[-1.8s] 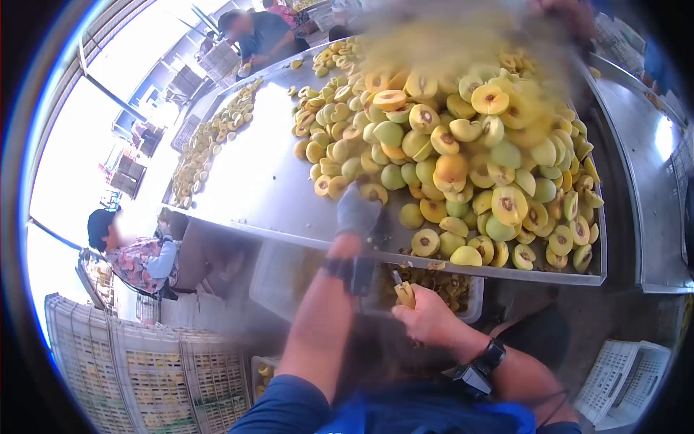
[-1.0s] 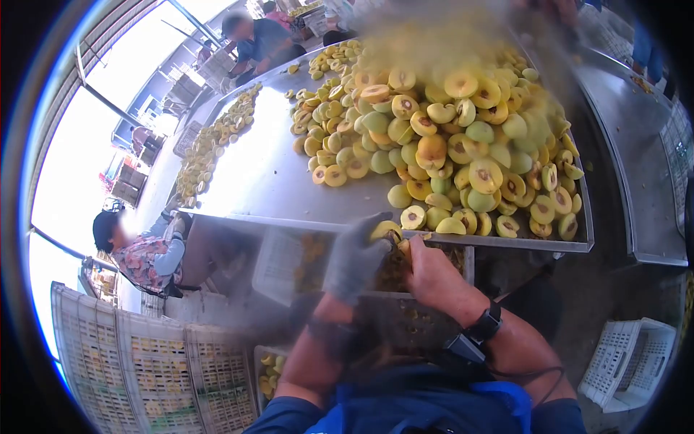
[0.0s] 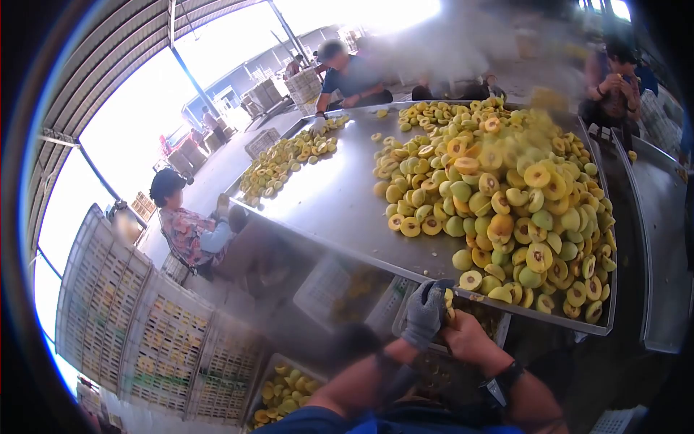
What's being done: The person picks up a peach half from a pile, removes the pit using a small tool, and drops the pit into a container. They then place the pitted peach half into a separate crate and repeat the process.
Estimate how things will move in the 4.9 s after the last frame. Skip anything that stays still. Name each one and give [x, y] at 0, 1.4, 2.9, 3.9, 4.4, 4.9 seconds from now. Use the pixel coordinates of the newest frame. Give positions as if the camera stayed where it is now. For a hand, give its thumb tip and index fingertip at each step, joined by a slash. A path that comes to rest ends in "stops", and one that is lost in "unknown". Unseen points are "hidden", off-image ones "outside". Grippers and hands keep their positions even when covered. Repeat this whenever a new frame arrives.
yellow peach half: [410, 227] [410, 227] [451, 289] [431, 300] [433, 305] [441, 309]
left hand: [439, 290]/[446, 281] [350, 261]/[348, 256] [448, 298]/[448, 279] [430, 307]/[428, 294] [424, 295]/[427, 290] [436, 298]/[438, 294]
right hand: [440, 325]/[436, 321] [442, 330]/[447, 334] [455, 319]/[460, 313] [440, 327]/[441, 324] [436, 330]/[436, 326] [434, 331]/[434, 325]

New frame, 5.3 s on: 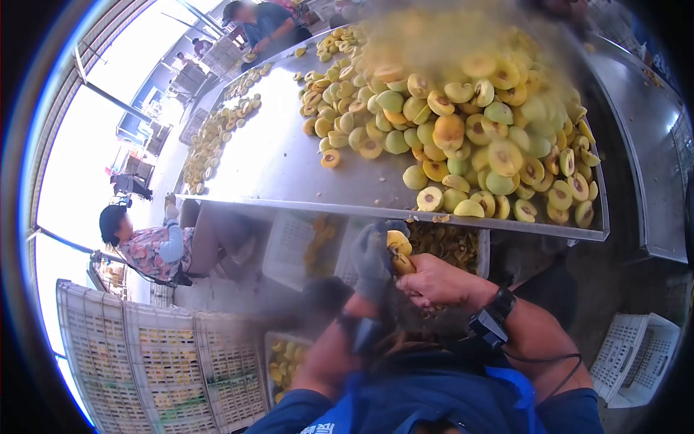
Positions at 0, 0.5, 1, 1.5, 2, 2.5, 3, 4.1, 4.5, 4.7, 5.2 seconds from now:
small pitting tool with yellowish handle: [402, 264] [400, 270] [404, 260] [400, 243] [417, 233] [413, 247] [400, 261] [404, 247] [417, 223] stops
yellow peach half: [398, 242] [378, 238] hidden hidden hidden hidden hidden hidden hidden hidden hidden
orange-yellow peach half: [330, 158] [330, 158] [330, 158] [342, 168] [400, 215] [399, 228] [397, 239] hidden hidden hidden hidden
large yellow peach half: [370, 148] [370, 148] [370, 148] [370, 148] [370, 148] [370, 148] [370, 148] [371, 150] [384, 192] [401, 207] [404, 211]
left hand: [379, 228]/[394, 226] [369, 225]/[381, 222] [303, 214]/[299, 210] [343, 167]/[341, 159] [400, 222]/[395, 208] [401, 233]/[394, 220] [387, 219]/[393, 217] [358, 145]/[349, 128] [383, 195]/[378, 176] [399, 220]/[393, 193] [402, 224]/[395, 197]
right hand: [400, 287]/[405, 292] [392, 286]/[397, 289] [399, 274]/[404, 269] [397, 255]/[406, 251] [415, 249]/[418, 239] [409, 263]/[406, 254] [396, 282]/[398, 284] [399, 260]/[408, 256] [414, 238]/[418, 227] [418, 243]/[422, 228] [426, 242]/[431, 229]

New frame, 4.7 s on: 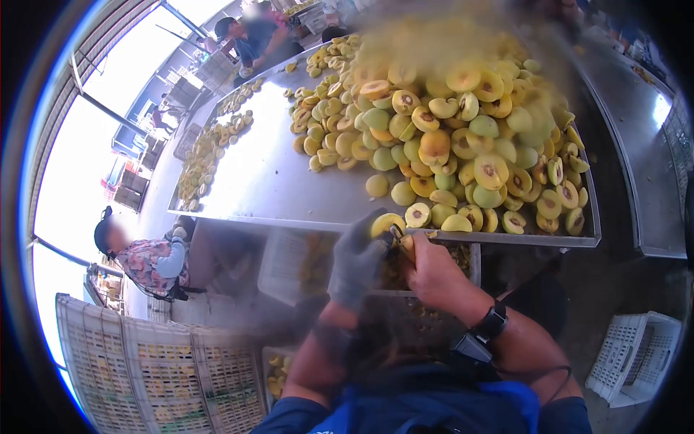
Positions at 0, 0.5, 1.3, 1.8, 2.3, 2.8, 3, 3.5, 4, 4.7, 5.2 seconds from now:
small pitting tool with yellowish handle: [406, 243] [407, 244] [410, 248] [425, 225] [407, 260] [405, 254] [403, 258] [392, 268] [396, 285] [400, 283] [395, 270]
large yellow peach half: [387, 226] [389, 230] [384, 240] [393, 251] [384, 242] [387, 243] [384, 247] [383, 257] [395, 266] [311, 256] hidden
left hand: [385, 239]/[379, 212] [387, 243]/[380, 217] [375, 240]/[375, 223] [397, 258]/[395, 237] [388, 255]/[375, 231] [392, 255]/[379, 236] [390, 256]/[378, 238] [372, 248]/[370, 235] [383, 252]/[390, 246] [293, 241]/[298, 243] [381, 192]/[379, 167]
right hand: [404, 261]/[409, 246] [412, 259]/[417, 247] [396, 263]/[393, 252] [413, 238]/[416, 234] [403, 276]/[404, 268] [406, 271]/[411, 265] [404, 274]/[409, 265] [397, 284]/[403, 273] [390, 303]/[388, 301] [392, 297]/[400, 302] [385, 281]/[392, 277]

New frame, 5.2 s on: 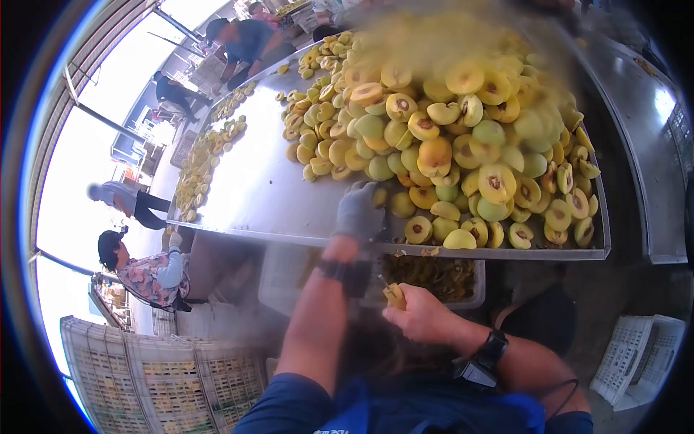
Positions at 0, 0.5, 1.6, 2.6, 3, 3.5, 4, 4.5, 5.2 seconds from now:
small pitting tool with yellowish handle: [394, 295] [408, 275] [402, 285] [398, 290] [399, 299] [391, 316] [398, 304] [407, 280] [408, 288]
yellow-green peach half: [377, 197] [384, 259] [393, 273] [391, 278] [394, 281] [396, 299] hidden hidden hidden
yellow-green peach half: [402, 205] [402, 205] [402, 205] [402, 205] [402, 205] [402, 205] [402, 205] [382, 204] [390, 279]
left hand: [378, 204]/[376, 178] [362, 259]/[382, 235] [373, 262]/[382, 250] [376, 267]/[382, 261] [379, 265]/[388, 260] [391, 281]/[398, 272] [315, 245]/[306, 237] [384, 210]/[381, 194] [373, 271]/[387, 256]
right hand: [384, 307]/[391, 302] [395, 291]/[401, 292] [395, 304]/[401, 297] [387, 308]/[387, 300] [386, 315]/[386, 321] [384, 337]/[396, 339] [388, 319]/[398, 320] [399, 292]/[405, 292] [404, 306]/[412, 294]

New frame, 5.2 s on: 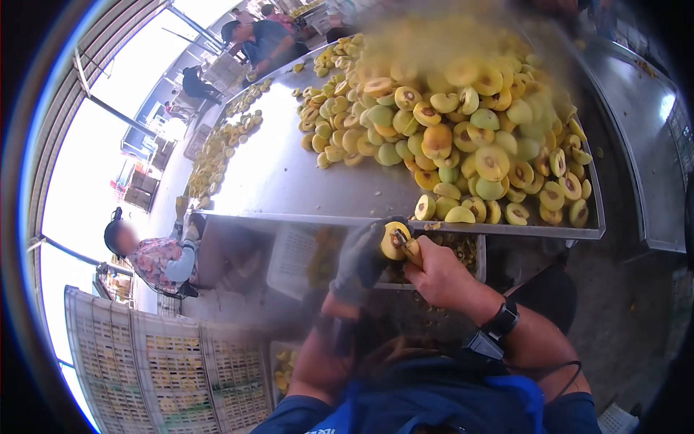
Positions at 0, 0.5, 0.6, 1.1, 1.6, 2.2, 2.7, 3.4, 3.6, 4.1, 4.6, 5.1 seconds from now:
small pitting tool with yellowish handle: [411, 250] [407, 257] [406, 258] [400, 266] [402, 262] [400, 267] [389, 287] [403, 263] [408, 261] [440, 221] [426, 241] [412, 250]
yellow-green peach half: [395, 240] [391, 252] [389, 254] [381, 262] [387, 251] [392, 250] [394, 265] hidden hidden hidden hidden hidden
pale yellow peach half: [425, 207] [425, 207] [425, 207] [425, 207] [425, 207] [425, 207] [425, 207] [425, 207] [426, 207] [411, 207] [389, 235] [392, 232]
left hand: [380, 230]/[392, 221] [396, 242]/[392, 227] [393, 235]/[393, 228] [384, 229]/[395, 243] [376, 246]/[371, 232] [375, 240]/[388, 233] [388, 248]/[400, 247] [406, 206]/[397, 190] [425, 212]/[421, 196] [407, 211]/[404, 192] [384, 232]/[383, 219] [396, 238]/[382, 225]
right hand: [407, 265]/[415, 256] [410, 271]/[420, 262] [410, 273]/[418, 265] [403, 282]/[407, 273] [395, 279]/[393, 268] [394, 283]/[388, 278] [383, 307]/[391, 310] [394, 276]/[401, 276] [401, 274]/[408, 268] [427, 226]/[430, 224] [415, 253]/[419, 250] [404, 266]/[405, 261]

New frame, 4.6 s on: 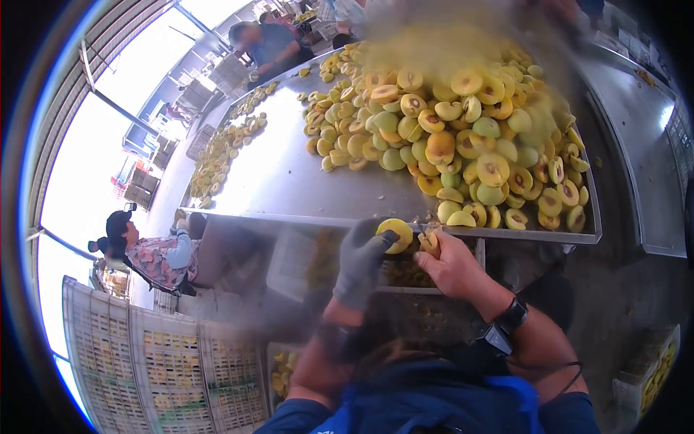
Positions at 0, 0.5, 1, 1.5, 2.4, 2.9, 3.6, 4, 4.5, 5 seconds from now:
small pitting tool with yellowish handle: [428, 242] [416, 250] [414, 242] [411, 245] [410, 248] [402, 260] [396, 269] [394, 274] [392, 270] [408, 267]
pale yellow peach half: [394, 235] [397, 232] [399, 228] [392, 231] [397, 231] [396, 244] [398, 250] [398, 255] [383, 248] hidden
left hand: [389, 232]/[388, 220] [400, 238]/[387, 225] [402, 237]/[388, 227] [397, 242]/[380, 229] [404, 254]/[391, 232] [384, 234]/[390, 228] [393, 231]/[400, 231] [393, 242]/[399, 241] [376, 237]/[380, 234] [309, 223]/[305, 216]
right hand: [418, 253]/[422, 251] [407, 265]/[408, 261] [408, 258]/[413, 249] [402, 259]/[396, 251] [400, 261]/[389, 258] [396, 275]/[389, 266] [383, 292]/[377, 285] [396, 299]/[394, 299] [393, 294]/[388, 292] [409, 282]/[413, 277]

